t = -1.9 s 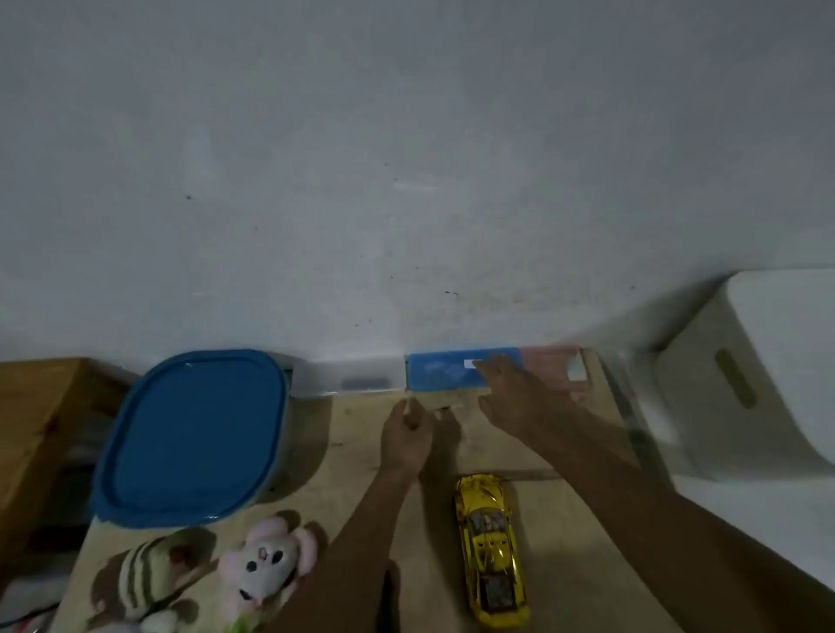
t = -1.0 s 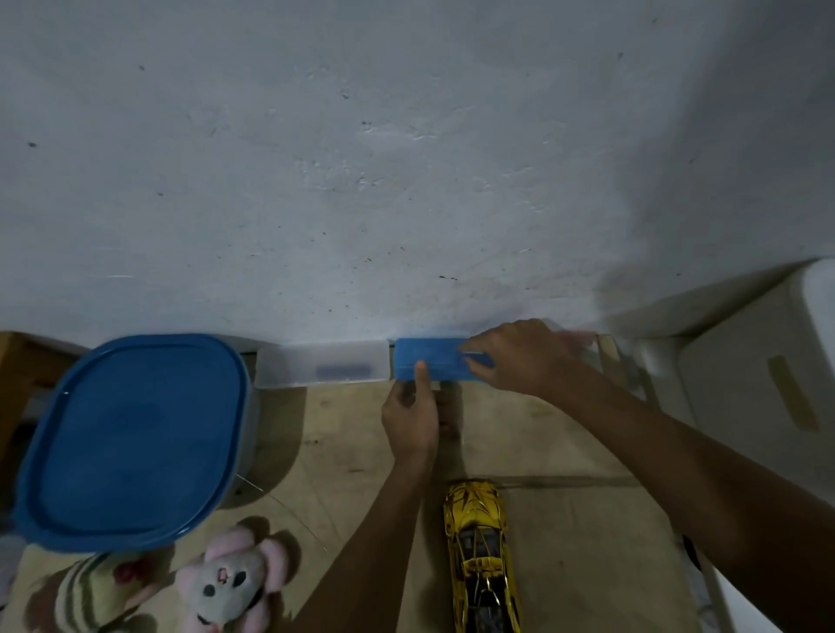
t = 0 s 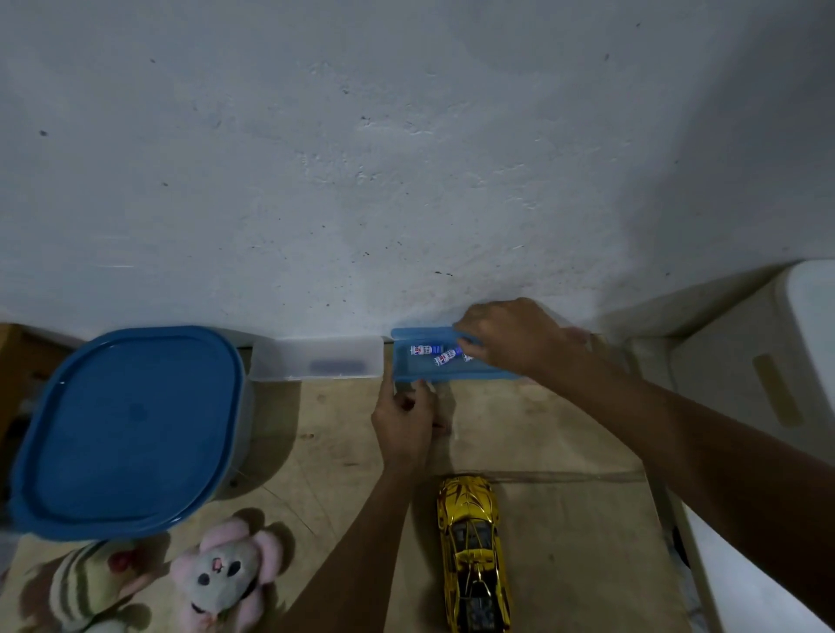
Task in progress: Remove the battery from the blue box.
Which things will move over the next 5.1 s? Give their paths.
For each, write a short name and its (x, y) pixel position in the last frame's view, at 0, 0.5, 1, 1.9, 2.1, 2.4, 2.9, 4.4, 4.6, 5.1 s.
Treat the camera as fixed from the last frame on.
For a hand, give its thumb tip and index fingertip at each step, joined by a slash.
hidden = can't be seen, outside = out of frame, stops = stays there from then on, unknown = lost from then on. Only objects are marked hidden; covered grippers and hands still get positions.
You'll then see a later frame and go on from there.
bunch of blue and white batteries: (437, 352) (434, 358) (460, 375) (435, 358) (444, 354) (468, 393) (466, 391) stops
left hand: (419, 380)/(404, 361) (408, 380)/(406, 366) (402, 378)/(415, 372) (404, 380)/(417, 377) (403, 380)/(411, 370) (402, 377)/(410, 371) (400, 375)/(401, 361) (408, 370)/(407, 364) (400, 379)/(403, 375) (291, 388)/(305, 385)
right hand: (467, 334)/(475, 334) (448, 377)/(446, 354) (447, 380)/(458, 370) (433, 356)/(450, 353) (434, 353)/(452, 360) (463, 392)/(473, 379) (457, 401)/(464, 374) (459, 387)/(467, 360) (459, 376)/(465, 352) (328, 379)/(319, 357)

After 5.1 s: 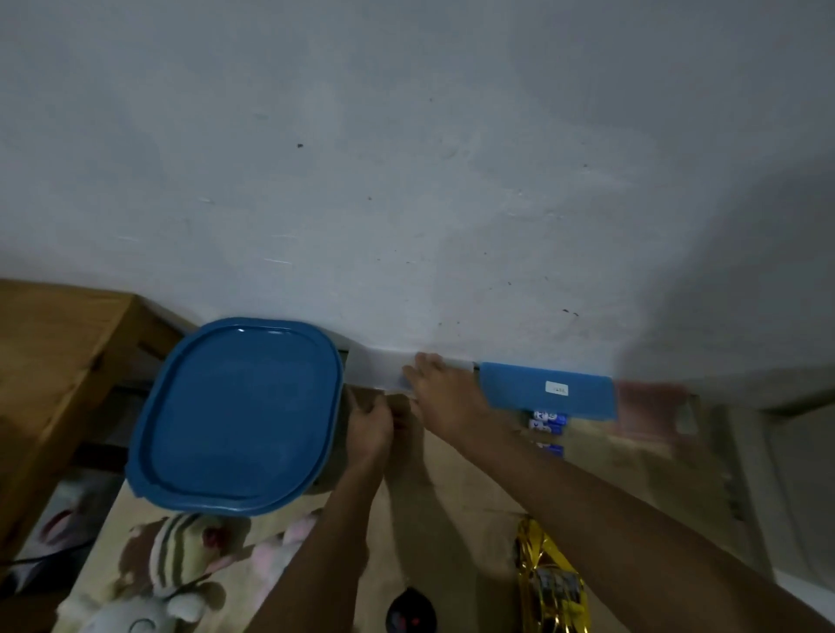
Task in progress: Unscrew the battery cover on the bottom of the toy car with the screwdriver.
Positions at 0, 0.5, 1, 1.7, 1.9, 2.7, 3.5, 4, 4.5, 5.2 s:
clear plastic box: (404, 372) (406, 374) (412, 381) (418, 375) stops
black-handled screwdriver: (422, 384) (422, 384) (422, 384) (423, 386) (434, 369) (621, 501) (623, 522) stops
gold toy car: (553, 585) (553, 585) (553, 585) (553, 585) (553, 585) (563, 614) (551, 586) (540, 589) (524, 624) (511, 607)
left hand: (380, 396)/(393, 396) (380, 398)/(399, 405) (387, 392)/(404, 410) (383, 391)/(413, 416) (379, 390)/(410, 412) (560, 538)/(518, 487) (570, 567)/(529, 536) (523, 540)/(538, 534) (497, 561)/(528, 578) (485, 565)/(513, 588)
right hand: (416, 394)/(409, 370) (408, 389)/(409, 367) (438, 358)/(439, 361) (427, 392)/(432, 387) (434, 380)/(442, 377) (616, 521)/(606, 497) (611, 566)/(599, 543) (544, 625)/(553, 537) outside/(518, 572) (617, 532)/(630, 507)

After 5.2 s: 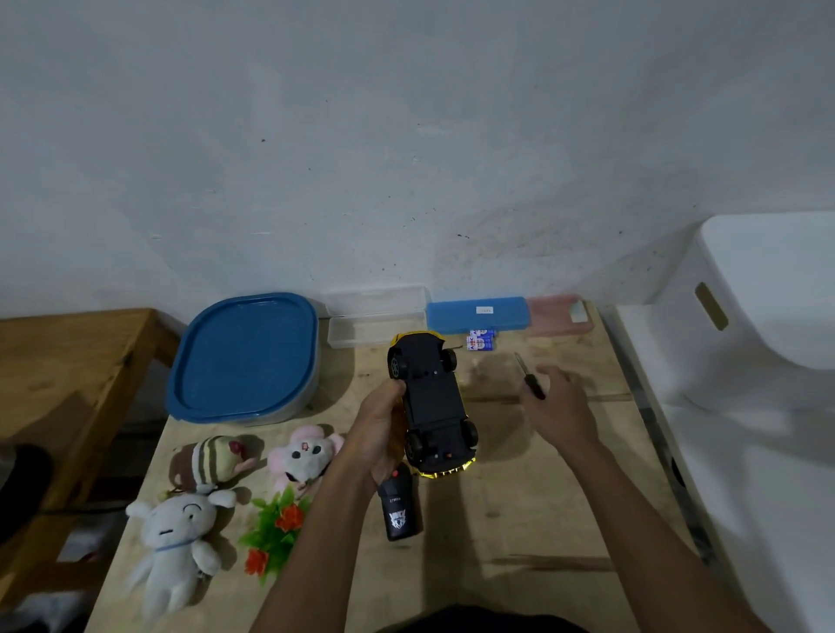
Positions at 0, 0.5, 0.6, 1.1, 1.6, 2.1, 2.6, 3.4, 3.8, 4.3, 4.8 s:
black-handled screwdriver: (531, 381) (529, 356) (513, 346) (483, 364) (481, 361) (477, 352) (475, 356) (473, 350) (475, 352) stops
gold toy car: (432, 403) (429, 396) (426, 392) (421, 387) (422, 388) (425, 388) (425, 391) (429, 396) stops
left hand: (414, 386)/(432, 393) (410, 373)/(413, 340) (407, 373)/(409, 337) (405, 367)/(395, 328) (413, 369)/(409, 325) (416, 371)/(411, 322) (415, 372)/(408, 325) (416, 376)/(406, 331) stops
right hand: (522, 382)/(534, 370) (525, 368)/(521, 371) (519, 351)/(508, 356) (479, 362)/(475, 370) (476, 354)/(487, 383) (479, 347)/(467, 338) (469, 343)/(499, 356) (476, 329)/(467, 325) (479, 335)/(468, 329) (475, 334)/(490, 334) (468, 336)/(480, 340)

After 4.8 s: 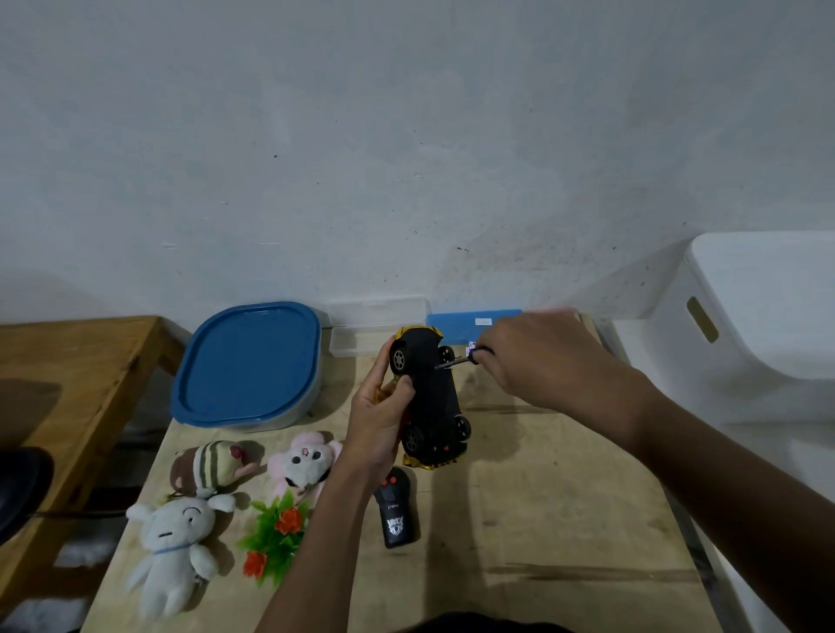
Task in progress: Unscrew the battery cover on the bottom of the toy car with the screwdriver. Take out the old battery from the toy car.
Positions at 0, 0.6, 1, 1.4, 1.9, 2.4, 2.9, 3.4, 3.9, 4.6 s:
black-handled screwdriver: (476, 355) (480, 363) (503, 358) (499, 374) (560, 416) (564, 408) (564, 416) (565, 434) stops
gold toy car: (429, 397) (429, 400) (427, 403) (438, 408) (433, 408) (441, 411) (442, 410) (437, 402) (439, 406) (417, 408)
black battery cover: (436, 394) (435, 397) (431, 396) (444, 399) (530, 432) stops
left hand: (415, 380)/(402, 337) (417, 383)/(406, 341) (414, 384)/(408, 346) (423, 384)/(427, 353) (415, 388)/(426, 359) (426, 391)/(437, 362) (424, 390)/(438, 361) (424, 387)/(431, 351) (433, 392)/(429, 352) (408, 363)/(425, 339)
right hand: (467, 339)/(478, 344) (467, 361)/(473, 354) (491, 368)/(490, 351) (451, 390)/(458, 383) (535, 425)/(546, 446) (547, 405)/(553, 410) (546, 391)/(559, 382) (442, 383)/(455, 374) (437, 396)/(455, 387) (443, 394)/(431, 376)

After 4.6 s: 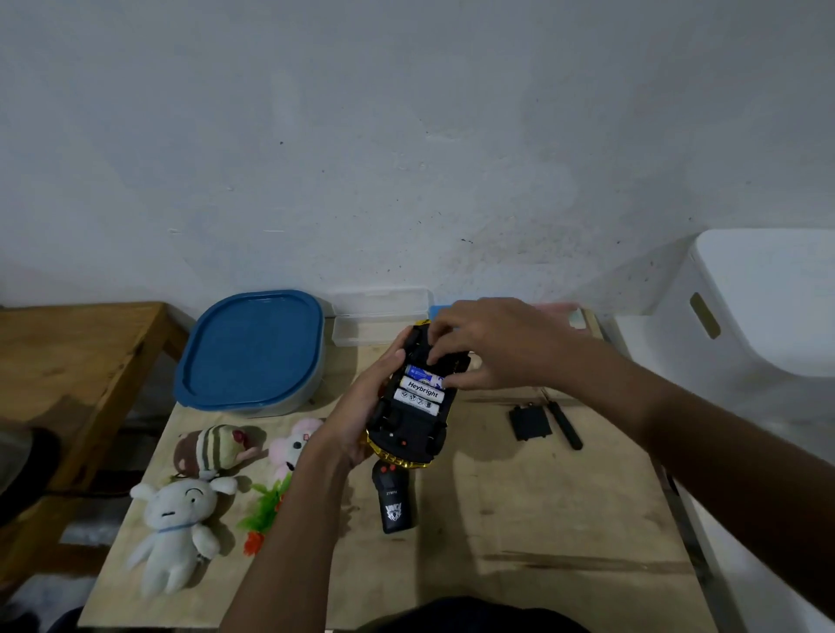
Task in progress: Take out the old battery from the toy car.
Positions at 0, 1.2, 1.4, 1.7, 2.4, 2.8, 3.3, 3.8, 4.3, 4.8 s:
gold toy car: (417, 395) (410, 394) (415, 393) (429, 398) (434, 388) (430, 385) (433, 392) (432, 394) (416, 385) (405, 389)
blue and white battery: (424, 376) (420, 371) (425, 369) (441, 373) (474, 372) (466, 379) (460, 384) (474, 383) (487, 382) (465, 360)
white battery: (421, 389) (415, 383) (419, 382) (434, 389) (436, 383) (437, 384) (439, 389) (460, 382) (495, 375) (470, 358)
white battery: (417, 401) (411, 394) (417, 394) (431, 400) (436, 396) (435, 397) (433, 399) (432, 400) (415, 388) (408, 388)
left hand: (409, 351)/(427, 328) (404, 347)/(426, 332) (404, 349)/(424, 329) (421, 353)/(441, 334) (416, 356)/(409, 325) (421, 363)/(412, 329) (424, 372)/(415, 336) (413, 362)/(429, 342) (402, 347)/(423, 349) (402, 341)/(426, 328)
right hand: (443, 383)/(432, 364) (443, 379)/(427, 361) (433, 376)/(434, 366) (452, 377)/(456, 369) (451, 366)/(443, 370) (418, 386)/(432, 376) (422, 395)/(430, 387) (452, 347)/(446, 369) (476, 359)/(466, 355) (429, 390)/(416, 371)

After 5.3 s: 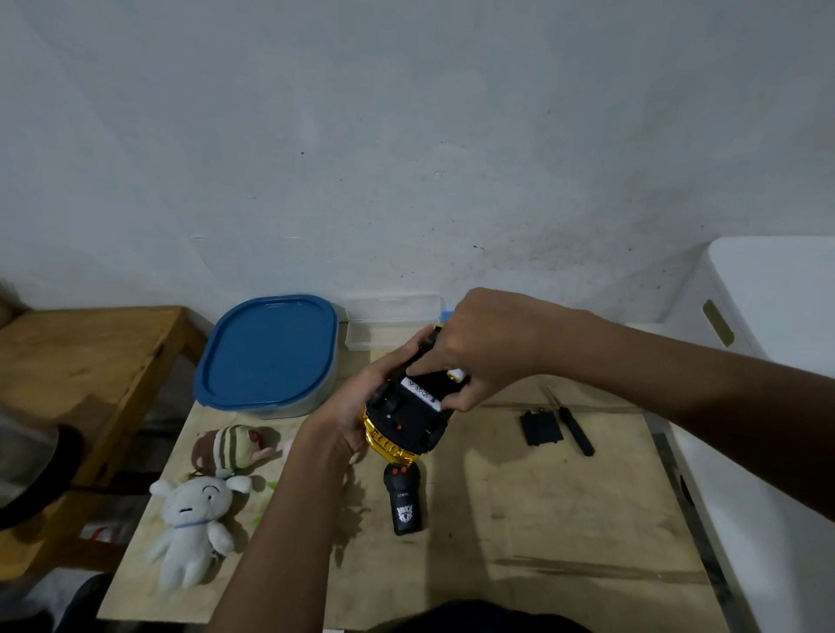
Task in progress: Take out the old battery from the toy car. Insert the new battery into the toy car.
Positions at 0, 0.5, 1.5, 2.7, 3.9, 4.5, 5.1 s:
gold toy car: (415, 395) (416, 397) (428, 378) (449, 407) (487, 437) (474, 435) (474, 435)
blue and white battery: hidden hidden (483, 367) (535, 411) hidden hidden hidden
white battery: (457, 375) (459, 388) (478, 369) (525, 403) hidden hidden hidden
white battery: (421, 393) (426, 396) (431, 370) (522, 409) hidden hidden hidden
left hand: (423, 346)/(448, 351) (425, 347)/(449, 350) (413, 335)/(441, 321) (446, 371)/(456, 360) (515, 355)/(516, 345) (543, 344)/(541, 351) (545, 350)/(546, 357)
right hand: (441, 400)/(427, 381) (453, 407)/(428, 389) (437, 372)/(444, 362) (519, 372)/(511, 373) (578, 343)/(580, 342) (565, 337)/(565, 322) (568, 306)/(569, 298)

